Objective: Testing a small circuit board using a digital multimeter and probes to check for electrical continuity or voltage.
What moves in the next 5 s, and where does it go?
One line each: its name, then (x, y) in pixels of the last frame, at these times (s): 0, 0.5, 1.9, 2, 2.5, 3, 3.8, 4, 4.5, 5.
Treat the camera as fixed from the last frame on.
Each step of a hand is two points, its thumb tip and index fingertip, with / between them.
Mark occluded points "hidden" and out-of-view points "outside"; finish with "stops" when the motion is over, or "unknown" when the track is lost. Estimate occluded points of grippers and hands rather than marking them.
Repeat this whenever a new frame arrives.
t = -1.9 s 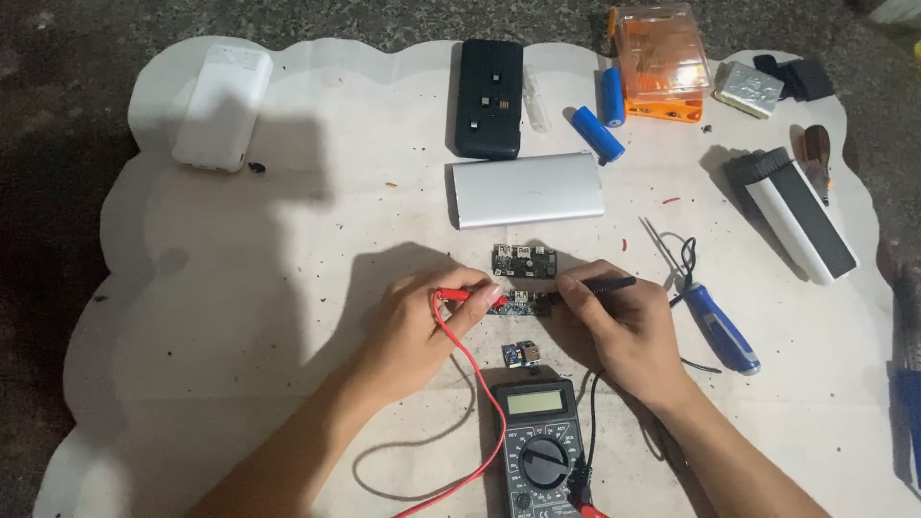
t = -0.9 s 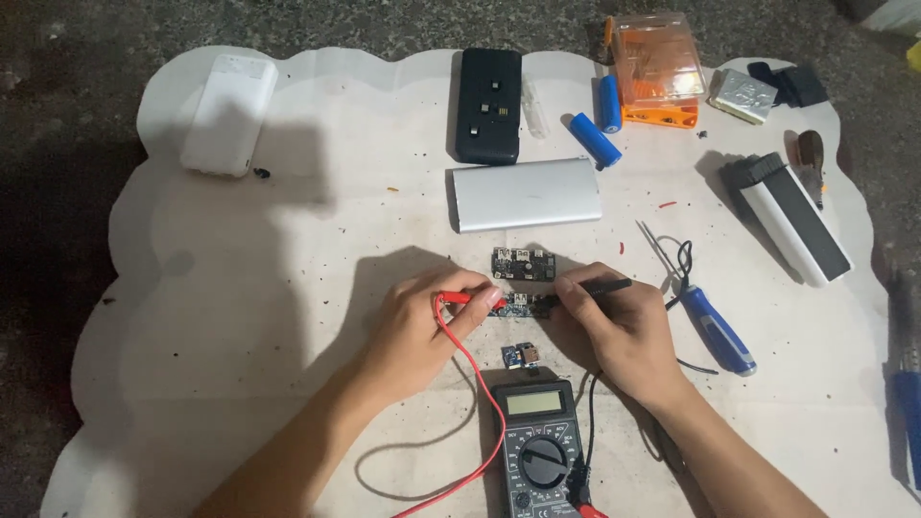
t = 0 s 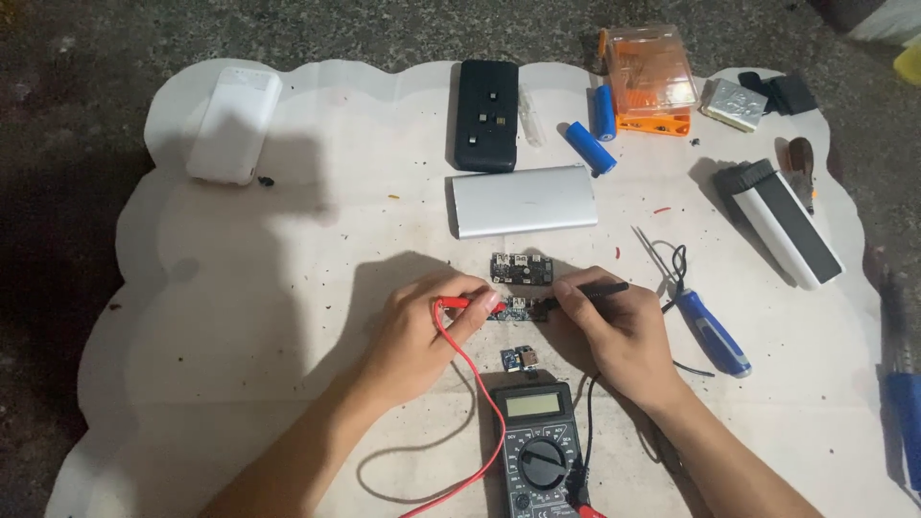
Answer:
right hand: (568, 285)/(553, 297) (572, 284)/(556, 297) (562, 286)/(550, 301) (561, 289)/(550, 302) (562, 287)/(550, 299) (555, 290)/(544, 300) (552, 296)/(539, 302) (556, 293)/(542, 298) (563, 291)/(550, 299) (565, 295)/(547, 301)

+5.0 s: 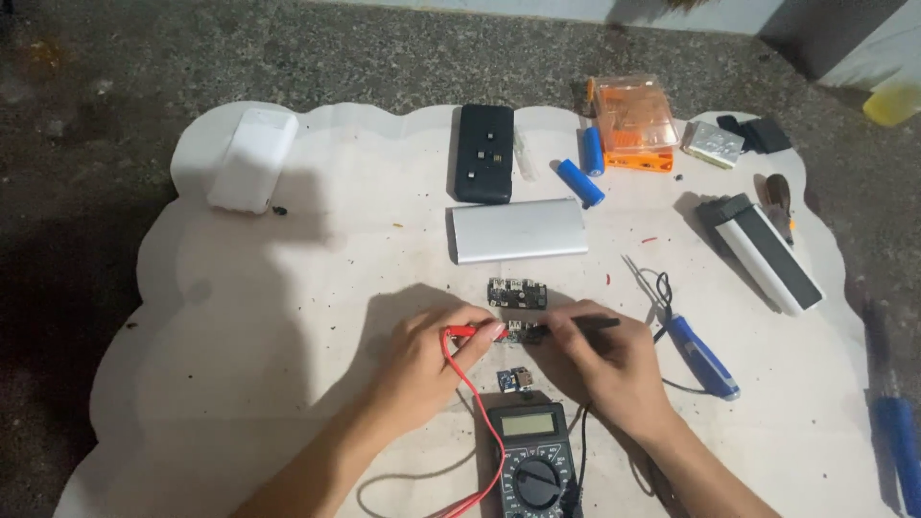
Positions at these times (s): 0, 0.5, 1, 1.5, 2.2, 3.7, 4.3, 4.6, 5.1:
red multimeter probe: (469, 331) (470, 334) (434, 316) (459, 323) (459, 325) (462, 327) (460, 327) (464, 329) (468, 331)
left hand: (494, 330)/(495, 331) (497, 328)/(498, 323) (456, 300)/(458, 304) (481, 317)/(477, 317) (487, 319)/(487, 317) (487, 321)/(483, 324) (487, 320)/(487, 318) (490, 322)/(488, 324) (492, 324)/(492, 323)

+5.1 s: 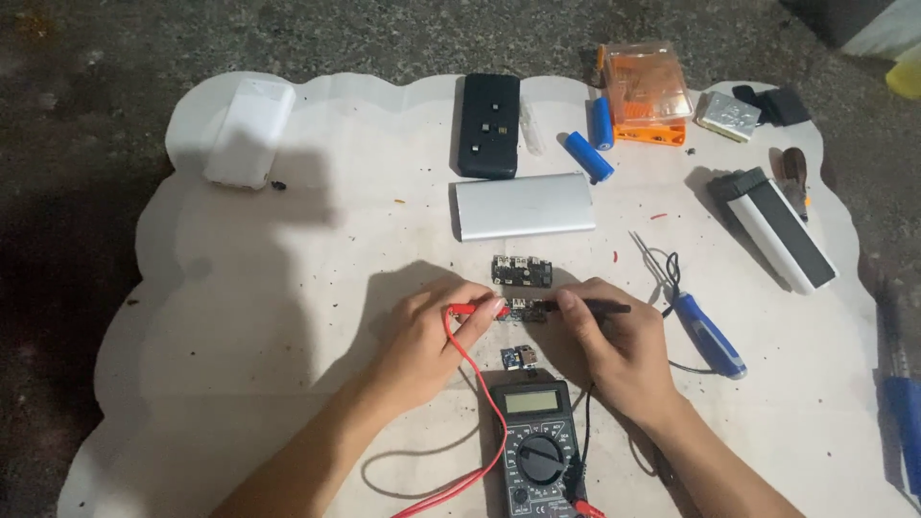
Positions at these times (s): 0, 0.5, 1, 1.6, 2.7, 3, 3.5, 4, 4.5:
black multimeter probe: (586, 307) (577, 304) (579, 311) (579, 308) (606, 303) (608, 305) (600, 311) (593, 313) (575, 313)
right hand: (566, 290)/(548, 301) (556, 293)/(542, 297) (554, 297)/(541, 305) (560, 293)/(545, 308) (590, 286)/(571, 298) (585, 289)/(572, 302) (575, 293)/(566, 317) (564, 294)/(550, 310) (548, 299)/(544, 316)

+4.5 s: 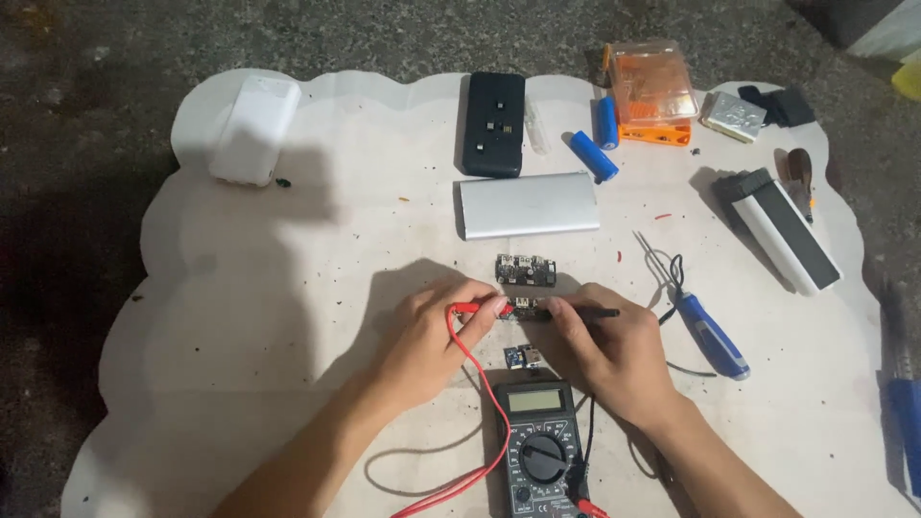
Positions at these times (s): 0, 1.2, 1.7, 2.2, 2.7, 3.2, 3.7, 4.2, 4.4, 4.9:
black multimeter probe: (578, 312) (592, 315) (588, 304) (589, 300) (567, 329) (582, 309) stops
left hand: (500, 301)/(500, 299) (483, 291)/(478, 303) (486, 294)/(478, 304) (483, 291)/(480, 304) (484, 292)/(481, 303) (482, 293)/(476, 305) (476, 293)/(471, 311) (478, 296)/(469, 315) stops
right hand: (551, 298)/(547, 315) (562, 304)/(554, 306) (561, 292)/(557, 306) (566, 289)/(559, 310) (542, 318)/(544, 323) (553, 301)/(556, 325) (556, 295)/(552, 311) stops

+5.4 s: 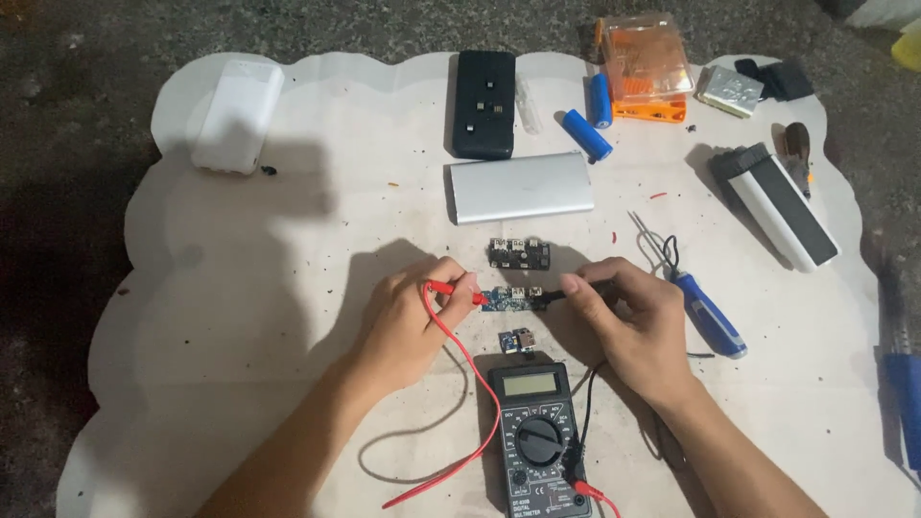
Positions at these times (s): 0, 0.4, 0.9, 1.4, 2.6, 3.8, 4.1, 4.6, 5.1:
black multimeter probe: (584, 291) (585, 288) (586, 280) (568, 299) (587, 286) (583, 279) (588, 286) (587, 299) (565, 304)
right hand: (567, 282)/(573, 288) (572, 275)/(579, 287) (587, 270)/(572, 276) (544, 299)/(549, 300) (589, 283)/(578, 295) (572, 265)/(568, 286) (568, 276)/(559, 299) (594, 303)/(568, 302) (536, 299)/(541, 301)

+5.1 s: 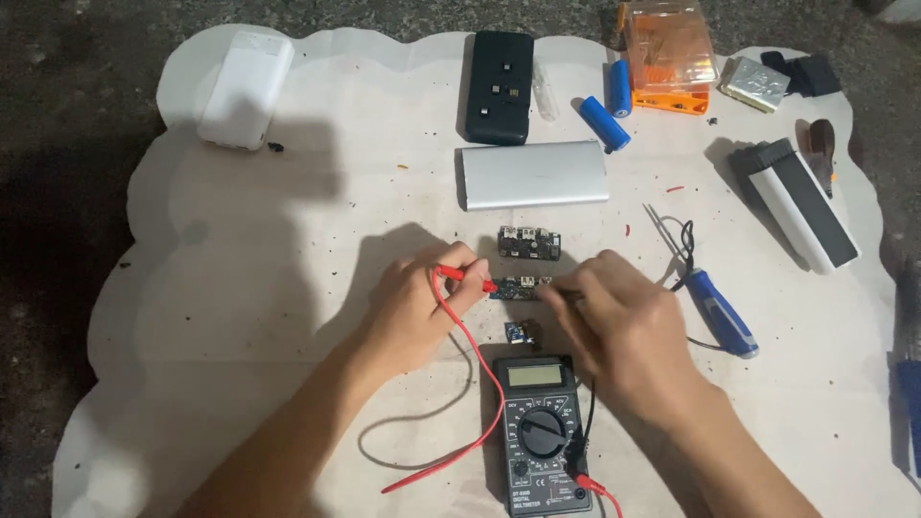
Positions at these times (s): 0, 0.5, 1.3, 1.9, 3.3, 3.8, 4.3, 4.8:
black multimeter probe: (573, 295) (596, 270) (597, 280) (597, 280) (603, 285) (597, 276) stops
right hand: (543, 289)/(548, 291) (575, 260)/(560, 290) (582, 273)/(572, 286) (590, 279)/(577, 287) (602, 291)/(579, 291) (593, 277)/(577, 283) (578, 273)/(570, 279) (588, 276)/(577, 276)

